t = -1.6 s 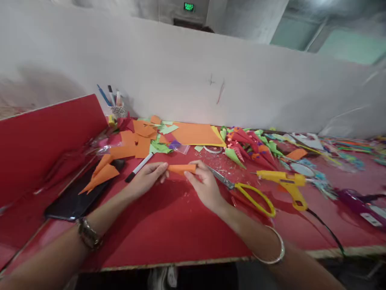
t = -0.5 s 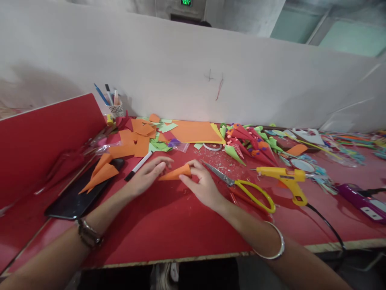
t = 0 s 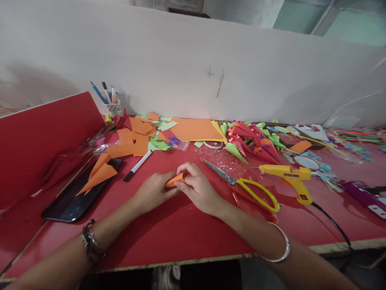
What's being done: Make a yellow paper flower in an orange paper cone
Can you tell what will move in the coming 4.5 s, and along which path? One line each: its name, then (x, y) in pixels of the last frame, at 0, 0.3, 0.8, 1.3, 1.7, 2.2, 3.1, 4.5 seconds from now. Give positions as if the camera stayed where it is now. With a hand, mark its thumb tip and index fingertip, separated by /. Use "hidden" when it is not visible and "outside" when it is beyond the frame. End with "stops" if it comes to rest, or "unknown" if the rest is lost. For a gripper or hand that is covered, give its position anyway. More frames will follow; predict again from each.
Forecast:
orange paper cone: (175, 180) (175, 187) (176, 186) (176, 186) (175, 183) (171, 187) (172, 176) (96, 163)
left hand: (180, 186)/(175, 189) (182, 198)/(173, 195) (180, 192)/(175, 188) (183, 192)/(178, 187) (180, 188)/(175, 187) (178, 193)/(175, 194) (171, 179)/(169, 172) (110, 172)/(99, 153)
right hand: (176, 182)/(172, 186) (171, 195)/(180, 201) (169, 193)/(164, 183) (171, 191)/(165, 180) (172, 188)/(170, 191) (175, 188)/(172, 192) (180, 180)/(178, 182) (179, 193)/(180, 194)

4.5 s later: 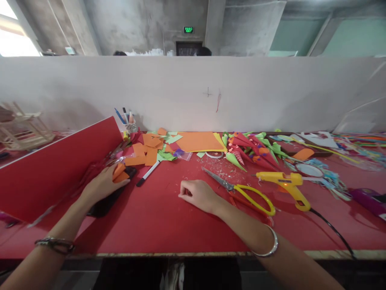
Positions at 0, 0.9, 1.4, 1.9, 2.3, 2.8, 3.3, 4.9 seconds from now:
orange paper cone: (118, 170) (109, 166) (109, 171) (110, 175) stops
left hand: (128, 178)/(120, 163) (124, 170)/(115, 175) unknown
right hand: (182, 196)/(182, 196) (182, 197)/(182, 197) (178, 198)/(182, 197) (181, 187)/(176, 192) (197, 142)/(198, 143) (211, 147)/(216, 145) (215, 142)/(219, 141) (215, 135)/(218, 135)

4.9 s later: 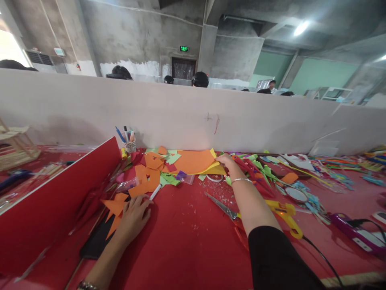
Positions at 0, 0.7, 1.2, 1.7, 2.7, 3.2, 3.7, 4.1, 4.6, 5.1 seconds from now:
yellow paper sheet: (214, 167) (210, 153) (197, 197) (189, 227) (181, 223) (173, 219) (202, 231) (197, 243) (195, 246) (199, 246)
left hand: (147, 209)/(153, 205) (185, 242)/(193, 257) unknown
right hand: (216, 158)/(219, 157) (202, 128)/(203, 130) (243, 140)/(237, 144) (252, 218)/(249, 221) (203, 172)/(203, 167) (240, 187)/(227, 185) unknown

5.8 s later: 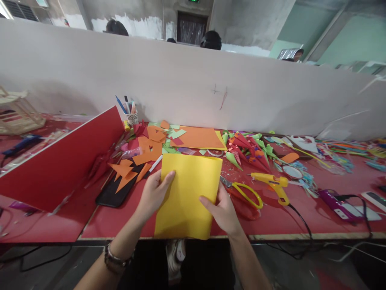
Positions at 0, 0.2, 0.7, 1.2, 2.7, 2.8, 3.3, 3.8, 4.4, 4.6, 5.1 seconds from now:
yellow paper sheet: (188, 196) (180, 196) (178, 207) (179, 208) (188, 202) (188, 202) (186, 204) (185, 203) (179, 211) (181, 201) (182, 196)
left hand: (174, 173)/(176, 178) (173, 171)/(171, 179) (179, 179)/(166, 189) (174, 177)/(162, 190) (170, 181)/(167, 182) (169, 181)/(166, 182) (168, 179)/(161, 184) (168, 180)/(163, 181) (175, 182)/(171, 187) (174, 179)/(171, 181) (172, 177)/(170, 178)
right hand: (201, 197)/(206, 177) (216, 184)/(230, 158) (196, 172)/(200, 184) (206, 171)/(206, 184) (221, 167)/(229, 183) (221, 167)/(227, 182) (219, 168)/(226, 184) (218, 168)/(226, 184) (201, 190)/(197, 175) (183, 211)/(179, 195) (182, 248)/(178, 216)

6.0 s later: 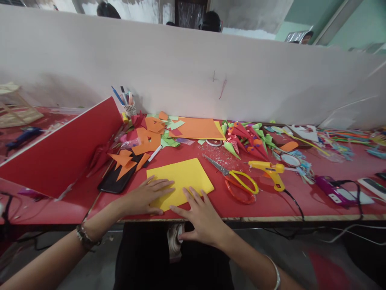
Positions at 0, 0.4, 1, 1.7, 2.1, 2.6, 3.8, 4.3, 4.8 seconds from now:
yellow paper sheet: (179, 182) (180, 182) (179, 185) (176, 188) (177, 186) (181, 202) (191, 205) (188, 196) (184, 188)
right hand: (179, 242)/(172, 207) (170, 224)/(164, 213) (206, 210)/(201, 199) (191, 221)/(187, 197) (190, 202)/(189, 204) (179, 181)/(185, 187) (193, 174)/(192, 180) (230, 160)/(228, 166) (189, 171)/(192, 175)

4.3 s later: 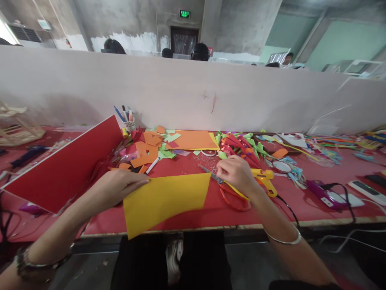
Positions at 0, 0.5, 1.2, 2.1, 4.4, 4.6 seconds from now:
yellow paper sheet: (182, 203) (179, 195) (188, 200) (177, 187) (171, 195) (173, 195)
right hand: (220, 168)/(219, 174) (183, 179)/(186, 183) (203, 174)/(204, 180) (178, 218)/(176, 184) (202, 166)/(207, 149) (196, 190)/(191, 182)

